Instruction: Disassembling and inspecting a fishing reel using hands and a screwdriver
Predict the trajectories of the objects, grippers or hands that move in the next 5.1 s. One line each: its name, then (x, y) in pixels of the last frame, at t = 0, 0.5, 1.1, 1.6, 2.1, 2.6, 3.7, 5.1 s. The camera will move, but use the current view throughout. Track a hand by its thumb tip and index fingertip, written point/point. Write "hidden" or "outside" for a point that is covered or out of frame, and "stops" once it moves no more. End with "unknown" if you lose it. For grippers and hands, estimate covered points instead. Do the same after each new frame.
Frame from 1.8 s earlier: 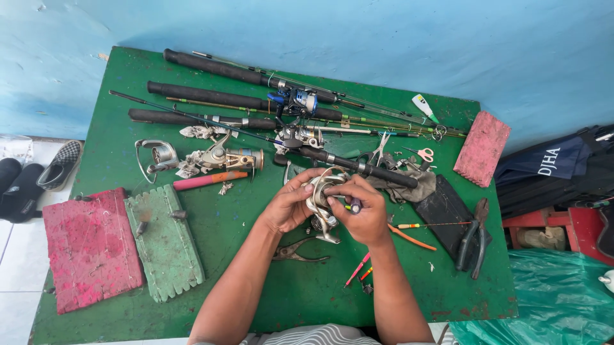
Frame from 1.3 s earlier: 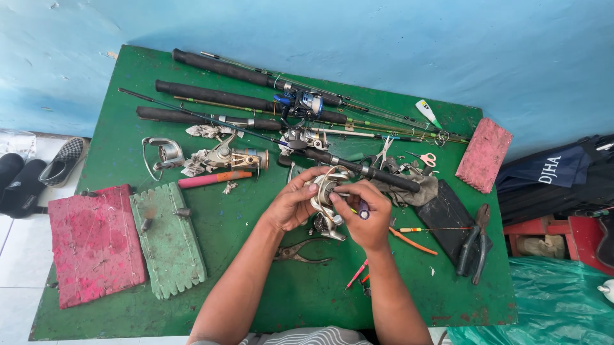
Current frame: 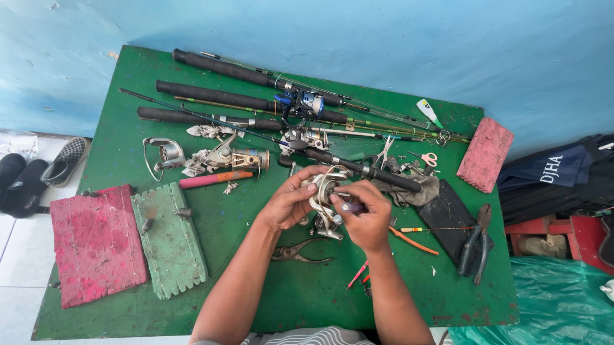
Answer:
silver spinning reel body: (325, 195) (325, 196) (325, 194) (325, 197) (323, 198) (279, 170) (300, 177) (325, 179)
purple-handled screwdriver: (348, 204) (356, 199) (353, 204) (350, 201) (352, 207) (357, 228) (332, 258) (332, 258)
black and silver reel spool: hidden hidden hidden hidden hidden (328, 224) (339, 222) (357, 174)
left hand: (314, 184)/(326, 169) (318, 184)/(330, 172) (319, 184)/(330, 169) (317, 184)/(329, 171) (311, 182)/(328, 170) (260, 163)/(291, 150) (283, 170)/(302, 149) (330, 194)/(330, 156)
right hand: (332, 194)/(335, 190) (335, 196)/(338, 193) (334, 195)/(339, 192) (335, 194)/(336, 192) (335, 203)/(339, 190) (353, 227)/(348, 215) (335, 231)/(334, 208) (375, 172)/(366, 162)

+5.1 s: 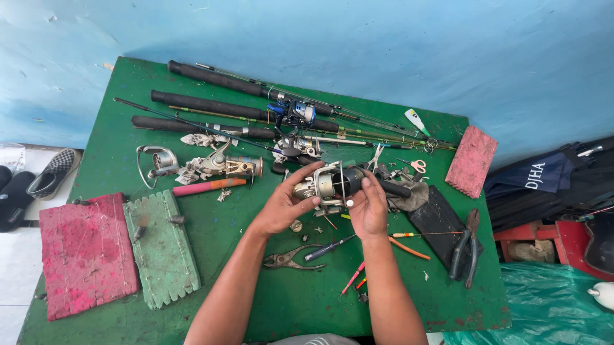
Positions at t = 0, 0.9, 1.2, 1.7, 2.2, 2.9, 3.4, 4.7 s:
silver spinning reel body: (318, 187) (311, 192) (304, 202) (299, 213) (302, 213) (301, 211) (302, 207) (298, 185)
black and silver reel spool: (349, 181) (336, 193) (323, 210) (310, 225) (313, 225) (314, 220) (314, 214) (309, 185)
left hand: (323, 202)/(322, 164) (318, 203)/(314, 171) (302, 215)/(309, 180) (288, 217)/(304, 188) (290, 214)/(309, 189) (291, 212)/(311, 187) (291, 210)/(310, 183) (288, 184)/(303, 162)
right hand: (366, 179)/(358, 169) (332, 203)/(349, 182) (305, 218)/(337, 200) (300, 233)/(325, 215) (307, 245)/(312, 213) (302, 241)/(309, 208) (300, 238)/(310, 203) (307, 195)/(310, 168)

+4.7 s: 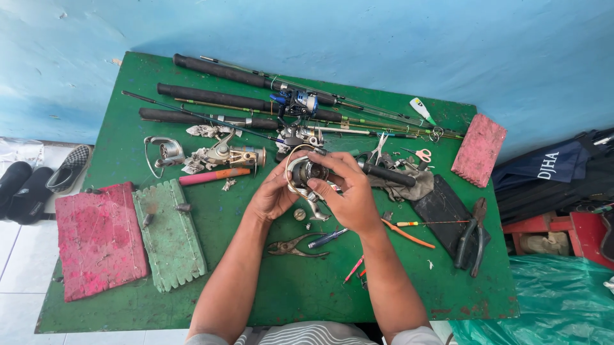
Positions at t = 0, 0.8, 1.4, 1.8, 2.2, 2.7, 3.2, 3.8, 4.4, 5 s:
silver spinning reel body: (299, 173) (280, 168) (296, 170) (301, 170) (302, 171) (301, 173) (303, 178) (298, 179) (301, 177) (308, 181)
black and silver reel spool: (310, 172) (284, 162) (309, 167) (322, 168) (320, 169) (320, 171) (323, 177) (318, 179) (321, 179) (327, 184)
small round drag knob: (299, 215) (294, 216) (336, 170) (338, 170) (336, 168) (337, 171) (337, 177) (330, 180) (338, 178) (342, 183)
left hand: (290, 172)/(305, 151) (263, 165)/(280, 140) (287, 172)/(293, 146) (305, 176)/(300, 149) (308, 179)/(303, 152) (310, 184)/(306, 155) (314, 190)/(308, 162) (306, 186)/(302, 156) (302, 187)/(303, 160) (312, 190)/(311, 162)
right hand: (307, 181)/(310, 154) (293, 226)/(294, 210) (340, 183)/(341, 163) (343, 176)/(341, 161) (338, 176)/(340, 163) (340, 173)/(342, 171) (341, 172)/(341, 181) (335, 178)/(331, 167) (340, 172)/(346, 182) (341, 183)/(349, 186)

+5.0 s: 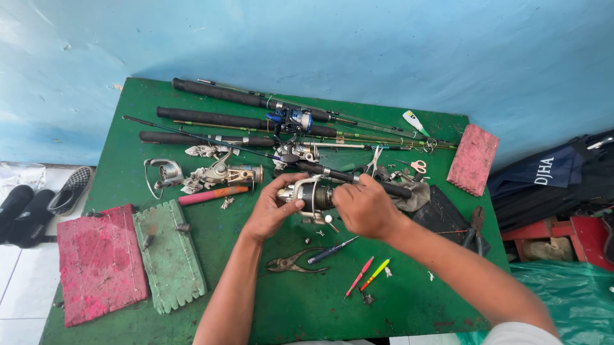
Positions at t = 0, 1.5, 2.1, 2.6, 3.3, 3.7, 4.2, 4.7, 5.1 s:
right hand: (333, 197)/(342, 199) (338, 198)/(344, 200) (340, 196)/(345, 189) (340, 188)/(345, 197) (343, 181)/(344, 183) (337, 190)/(336, 180) (339, 185)/(341, 202) (333, 191)/(332, 186) (341, 183)/(339, 186)

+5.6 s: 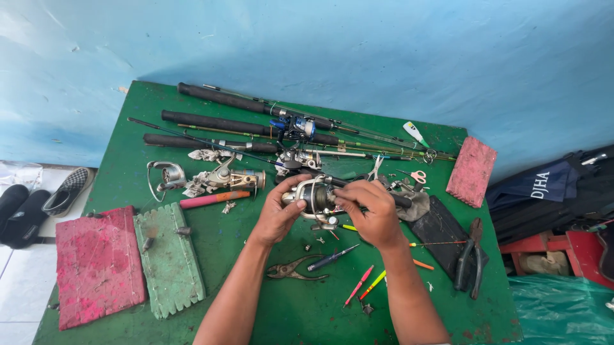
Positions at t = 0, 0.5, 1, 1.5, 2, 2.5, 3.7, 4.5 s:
right hand: (334, 196)/(335, 195) (348, 191)/(344, 192) (335, 193)/(340, 201) (344, 197)/(341, 188) (343, 189)/(346, 205) (345, 199)/(343, 192) (338, 192)/(341, 200) (338, 194)/(343, 204)

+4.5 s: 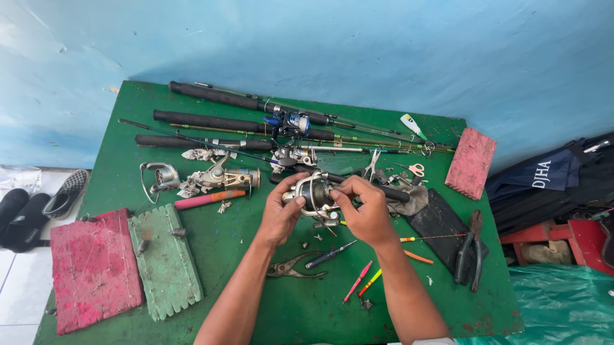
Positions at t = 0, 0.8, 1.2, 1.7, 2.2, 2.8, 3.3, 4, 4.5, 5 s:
right hand: (331, 190)/(337, 200) (333, 193)/(341, 197) (338, 184)/(351, 203) (335, 198)/(338, 196) (337, 185)/(345, 198) (335, 194)/(339, 196) (338, 197)/(330, 191) (332, 186)/(338, 199) (334, 196)/(330, 189) (333, 184)/(341, 203)

